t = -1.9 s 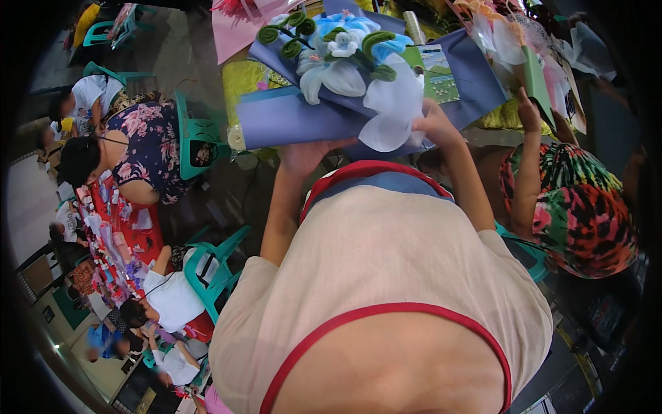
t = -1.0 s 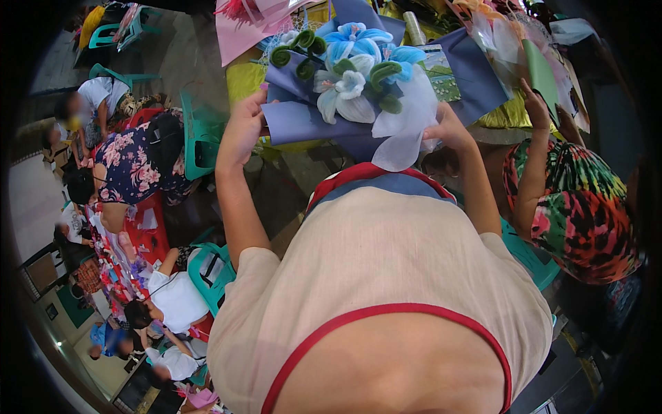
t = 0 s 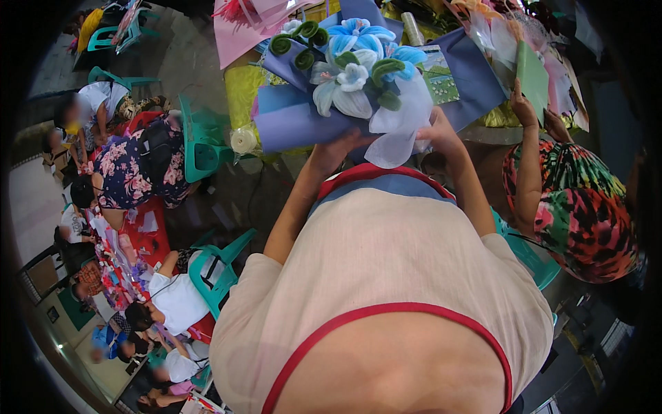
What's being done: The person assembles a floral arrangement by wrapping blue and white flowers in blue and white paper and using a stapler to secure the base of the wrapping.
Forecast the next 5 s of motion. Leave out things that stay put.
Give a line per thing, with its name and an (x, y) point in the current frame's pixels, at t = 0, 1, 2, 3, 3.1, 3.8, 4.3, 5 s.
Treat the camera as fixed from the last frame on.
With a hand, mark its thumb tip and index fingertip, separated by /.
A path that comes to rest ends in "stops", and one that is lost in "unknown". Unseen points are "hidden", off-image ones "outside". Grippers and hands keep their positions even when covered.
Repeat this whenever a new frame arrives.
blue and white flower bouquet in blue wrapping paper: (352, 91) (363, 95) (369, 87) (370, 80) (367, 80) (318, 91) (310, 114) (304, 120)
left hand: (358, 133)/(369, 115) (322, 128)/(330, 91) (353, 117)/(354, 100) (371, 142)/(351, 101) (370, 142)/(351, 103) (346, 158)/(315, 117) (341, 172)/(340, 145) (334, 171)/(325, 147)
right hand: (416, 136)/(403, 113) (425, 148)/(410, 117) (422, 143)/(403, 116) (412, 132)/(390, 121) (410, 133)/(388, 122) (385, 139)/(368, 122) (386, 159)/(365, 138) (333, 182)/(348, 136)

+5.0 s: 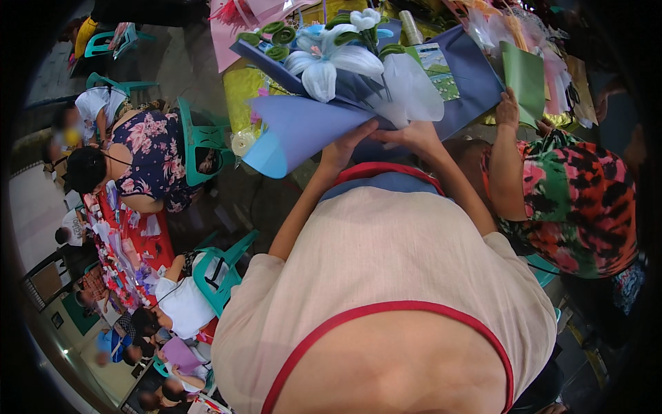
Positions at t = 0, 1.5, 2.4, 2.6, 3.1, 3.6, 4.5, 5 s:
blue and white flower bouquet in blue wrapping paper: (346, 85) (370, 115) (367, 126) (365, 126) (367, 111) (386, 90) (404, 85) (373, 98)
left hand: (374, 128)/(363, 110) (308, 154)/(314, 142) (313, 155)/(297, 127) (291, 141)/(291, 128) (324, 153)/(330, 137) (367, 142)/(364, 123) (387, 146)/(379, 123) (375, 142)/(375, 143)
right hand: (376, 134)/(383, 99) (438, 125)/(449, 106) (450, 127)/(449, 108) (451, 127)/(449, 110) (427, 130)/(442, 112) (400, 142)/(409, 119) (396, 151)/(400, 124) (385, 156)/(397, 127)

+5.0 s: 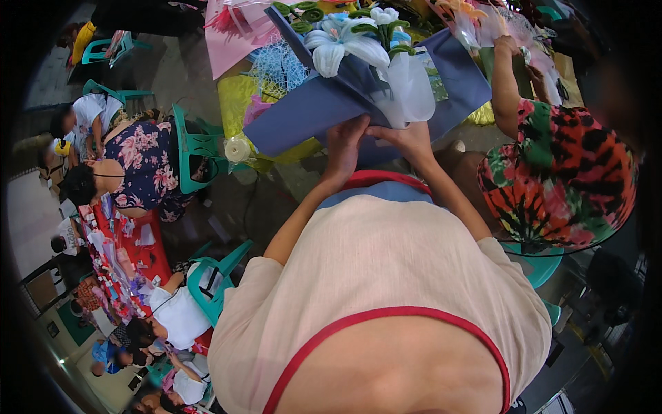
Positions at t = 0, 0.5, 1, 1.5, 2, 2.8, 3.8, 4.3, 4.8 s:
blue and white flower bouquet in blue wrapping paper: (357, 78) (349, 80) (344, 88) (352, 95) (350, 95) (341, 89) (334, 74) stops
left hand: (363, 120)/(362, 121) (356, 123)/(356, 123) (346, 128)/(342, 116) (248, 133)/(281, 123) (281, 117)/(294, 117) (254, 96)/(279, 96) (308, 45)/(296, 42) (280, 51)/(278, 64) (272, 60)/(272, 66)
right hand: (373, 128)/(382, 103) (368, 135)/(378, 105) (370, 130)/(381, 110) (404, 116)/(413, 97) (417, 104)/(419, 87) (397, 111)/(399, 87) (374, 125)/(359, 124) (381, 122)/(363, 126) (385, 128)/(365, 137)

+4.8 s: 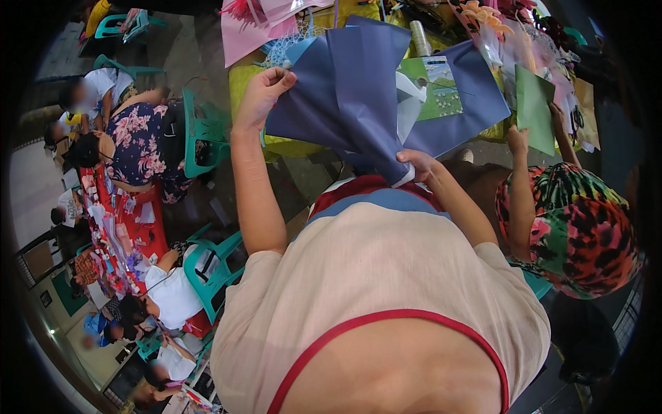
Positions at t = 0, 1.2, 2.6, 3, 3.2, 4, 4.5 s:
blue and white flower bouquet in blue wrapping paper: (360, 98) (431, 68) (530, 97) (523, 91) (521, 93) (513, 92) (503, 90)
left hand: (296, 75)/(295, 79) (288, 118)/(272, 105) (392, 124)/(394, 113) (404, 120)/(410, 106) (396, 120)/(405, 105) (388, 101)/(386, 94) (385, 99)/(387, 90)
right hand: (398, 157)/(376, 158) (447, 141)/(452, 110) (498, 148)/(505, 136) (493, 143)/(500, 131) (492, 143)/(498, 130) (489, 141)/(498, 126) (482, 138)/(489, 122)

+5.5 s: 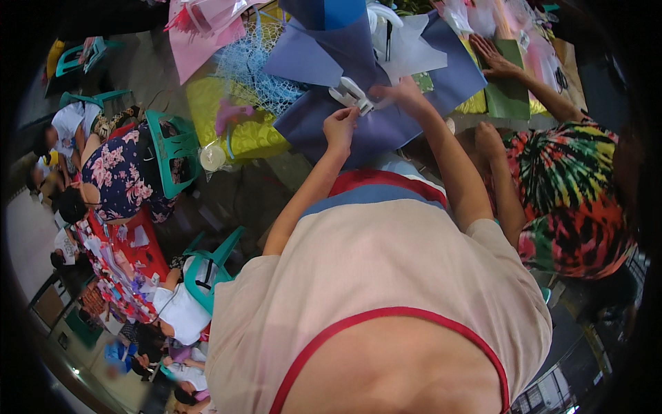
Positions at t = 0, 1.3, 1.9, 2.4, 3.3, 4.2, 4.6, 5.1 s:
blue and white flower bouquet in blue wrapping paper: (367, 39) (311, 59) (323, 54) (318, 60) (312, 50) (295, 62) (296, 62) (303, 57)
left hand: (355, 106)/(355, 109) (354, 112)/(357, 111) (347, 120)/(349, 120) (331, 126)/(330, 125) (355, 118)/(359, 120) (367, 119)/(372, 122) stops
right hand: (373, 92)/(373, 71) (340, 92)/(327, 77) (346, 77)/(329, 76) (350, 80)/(322, 92) (332, 83)/(316, 64) (327, 91)/(313, 81) (326, 88)/(317, 83) (334, 83)/(326, 81)

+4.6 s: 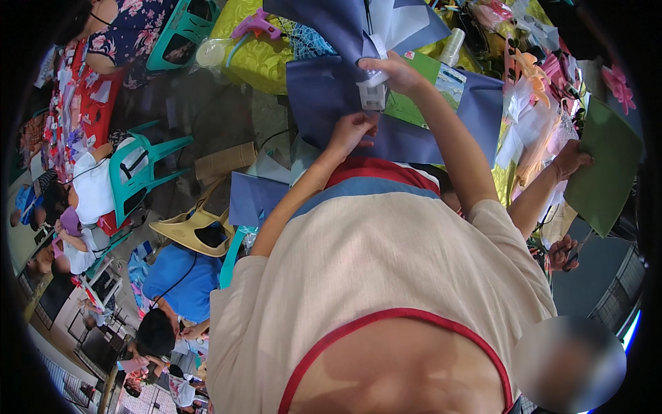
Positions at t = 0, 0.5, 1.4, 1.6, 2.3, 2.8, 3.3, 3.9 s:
blue and white flower bouquet in blue wrapping paper: (357, 23) (366, 24) (370, 25) (372, 25) (368, 25) stops
left hand: (375, 116)/(375, 125) (372, 113)/(373, 122) (373, 113)/(373, 118) (371, 114)/(371, 119) (372, 107)/(368, 119) (370, 109)/(362, 118) (369, 109)/(357, 110) (375, 119)/(363, 124)
right hand: (362, 63)/(357, 53) (372, 65)/(366, 58) (367, 58)/(366, 55) (363, 56)/(363, 54) (355, 59)/(360, 57) (357, 64)/(357, 60) (353, 65)/(359, 60) (350, 56)/(355, 54)

